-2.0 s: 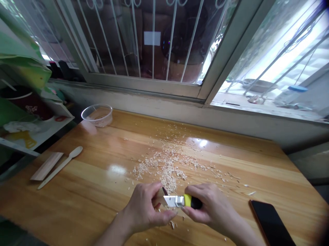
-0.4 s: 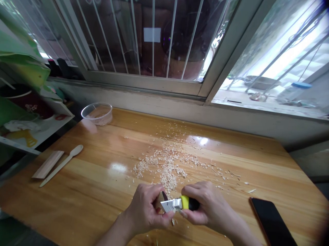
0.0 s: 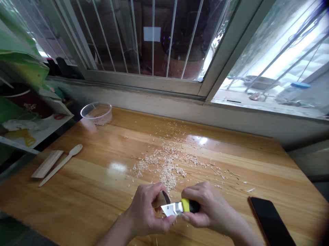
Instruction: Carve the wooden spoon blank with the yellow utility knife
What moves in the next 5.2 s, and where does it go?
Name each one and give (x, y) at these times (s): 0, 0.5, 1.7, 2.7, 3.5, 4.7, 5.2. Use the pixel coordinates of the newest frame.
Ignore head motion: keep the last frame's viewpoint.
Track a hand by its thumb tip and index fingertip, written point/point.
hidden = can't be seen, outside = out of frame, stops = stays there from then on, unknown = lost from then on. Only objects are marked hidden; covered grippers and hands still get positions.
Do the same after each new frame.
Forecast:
yellow and black utility knife: (186, 206) (185, 204) (182, 200) (179, 201) (187, 181) (179, 182) (173, 190)
wooden spoon blank with dark end: (162, 198) (162, 198) (160, 197) (156, 196) (159, 182) (152, 182) (146, 181)
left hand: (170, 219)/(162, 207) (171, 215)/(160, 207) (177, 210)/(159, 211) (172, 211)/(156, 210) (159, 185)/(165, 180) (150, 188)/(158, 177) (156, 200)/(153, 174)
right hand: (178, 216)/(193, 211) (178, 215)/(190, 210) (173, 207)/(187, 205) (170, 209)/(183, 205) (181, 182)/(186, 191) (178, 177)/(177, 189) (167, 193)/(169, 192)

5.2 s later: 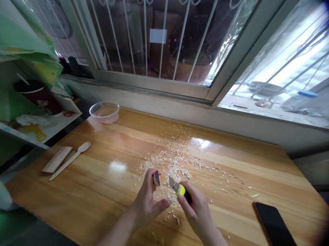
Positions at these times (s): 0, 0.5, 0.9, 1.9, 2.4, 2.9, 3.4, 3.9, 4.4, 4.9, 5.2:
yellow and black utility knife: (182, 191) (171, 198) (170, 197) (168, 191) (169, 191) (169, 193) (169, 193) (169, 197) (171, 197) (173, 195) (173, 199)
wooden spoon blank with dark end: (156, 180) (156, 183) (154, 180) (150, 175) (148, 180) (152, 177) (150, 181) (152, 179) (153, 180) (150, 180) (154, 181)
left hand: (168, 199)/(162, 174) (162, 201)/(160, 176) (159, 194)/(158, 174) (158, 184)/(154, 171) (161, 186)/(154, 179) (159, 190)/(156, 175) (160, 188)/(156, 182) (159, 195)/(157, 179) (161, 194)/(158, 178) (163, 194)/(155, 180) (163, 197)/(159, 181)
right hand: (176, 193)/(177, 193) (163, 200)/(169, 199) (163, 198)/(169, 199) (163, 192)/(167, 192) (164, 194)/(169, 192) (162, 195)/(168, 195) (163, 195)/(169, 197) (163, 200)/(170, 202) (163, 199)/(172, 200) (166, 199)/(174, 202) (165, 202)/(175, 205)

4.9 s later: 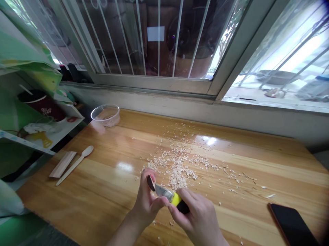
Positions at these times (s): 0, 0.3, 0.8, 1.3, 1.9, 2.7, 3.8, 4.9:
yellow and black utility knife: (176, 200) (176, 204) (177, 206) (179, 209) (179, 210) (180, 212) (182, 207) (186, 196)
wooden spoon blank with dark end: (151, 184) (155, 185) (156, 187) (159, 191) (161, 192) (166, 195) (167, 196) (163, 202)
left hand: (164, 200)/(156, 184) (164, 202)/(161, 184) (166, 204)/(160, 190) (169, 212)/(164, 192) (170, 211)/(165, 194) (174, 216)/(169, 200) (176, 209)/(168, 205) (175, 215)/(169, 202)
right hand: (168, 204)/(178, 206) (168, 208)/(179, 210) (170, 208)/(181, 210) (170, 214)/(183, 217) (170, 214)/(183, 218) (172, 216)/(185, 219) (174, 211)/(186, 214) (182, 196)/(190, 203)

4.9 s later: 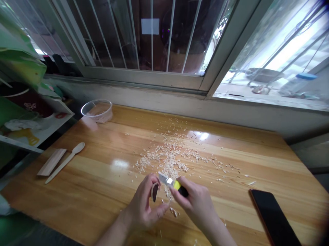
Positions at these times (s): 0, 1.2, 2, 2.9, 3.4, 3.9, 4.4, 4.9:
yellow and black utility knife: (177, 186) (178, 191) (174, 204) (174, 203) (173, 197) (177, 189) (179, 192) (176, 195)
wooden spoon blank with dark end: (154, 192) (155, 187) (158, 188) (158, 187) (162, 184) (165, 181) (164, 185) (165, 184)
left hand: (166, 203)/(160, 192) (158, 186)/(167, 189) (166, 213)/(165, 186) (166, 210)/(165, 188) (166, 200)/(170, 179) (168, 195)/(173, 179) (170, 204)/(174, 184) (167, 200)/(173, 183)
right hand: (173, 186)/(180, 192) (174, 194)/(178, 193) (166, 211)/(175, 210) (167, 208)/(175, 211) (165, 199)/(176, 200) (171, 190)/(181, 189) (170, 198)/(181, 197) (167, 197)/(177, 195)

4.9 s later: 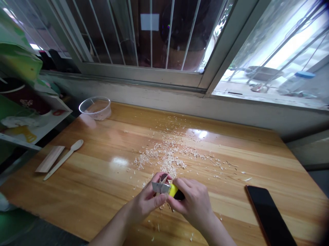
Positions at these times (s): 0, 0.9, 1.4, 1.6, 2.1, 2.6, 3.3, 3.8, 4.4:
yellow and black utility knife: (173, 191) (173, 186) (171, 184) (172, 185) (171, 190) (173, 183) (169, 192) (169, 186) (175, 177)
wooden spoon blank with dark end: (162, 180) (163, 176) (159, 177) (160, 175) (159, 179) (156, 184) (158, 179) (156, 180) (158, 183)
left hand: (165, 195)/(170, 179) (163, 186)/(170, 175) (161, 184)/(166, 180) (166, 190)/(167, 178) (165, 194)/(166, 183) (164, 187)/(162, 186) (163, 190)/(165, 187) (160, 183)/(164, 182) (149, 167)/(160, 169)
right hand: (164, 193)/(174, 191) (165, 189)/(173, 189) (164, 186)/(173, 191) (165, 188)/(172, 194) (163, 194)/(174, 199) (167, 183)/(175, 188) (162, 194)/(166, 196) (162, 185)/(168, 191) (171, 178)/(174, 185)

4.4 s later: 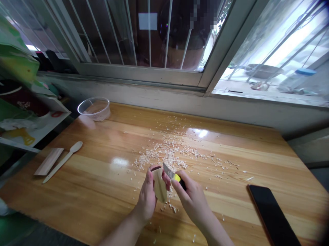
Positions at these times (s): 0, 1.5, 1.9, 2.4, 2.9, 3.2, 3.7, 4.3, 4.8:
yellow and black utility knife: (177, 178) (166, 181) (166, 178) (167, 180) (167, 179) (167, 176) (173, 170) (170, 187) (172, 193)
wooden spoon blank with dark end: (159, 184) (157, 169) (157, 167) (157, 167) (157, 167) (156, 168) (154, 173) (153, 181) (156, 180)
left hand: (150, 169)/(161, 171) (157, 177)/(161, 168) (158, 173)/(161, 167) (158, 175)/(161, 170) (159, 174)/(160, 168) (159, 171)/(160, 167) (162, 172)/(158, 166) (161, 189)/(159, 177) (162, 201)/(158, 182)
right hand: (172, 179)/(175, 186) (163, 184)/(161, 174) (164, 182)/(163, 177) (165, 183)/(164, 181) (165, 182)/(164, 177) (165, 179)/(164, 174) (173, 171)/(171, 172) (168, 191)/(168, 187) (169, 201)/(168, 195)

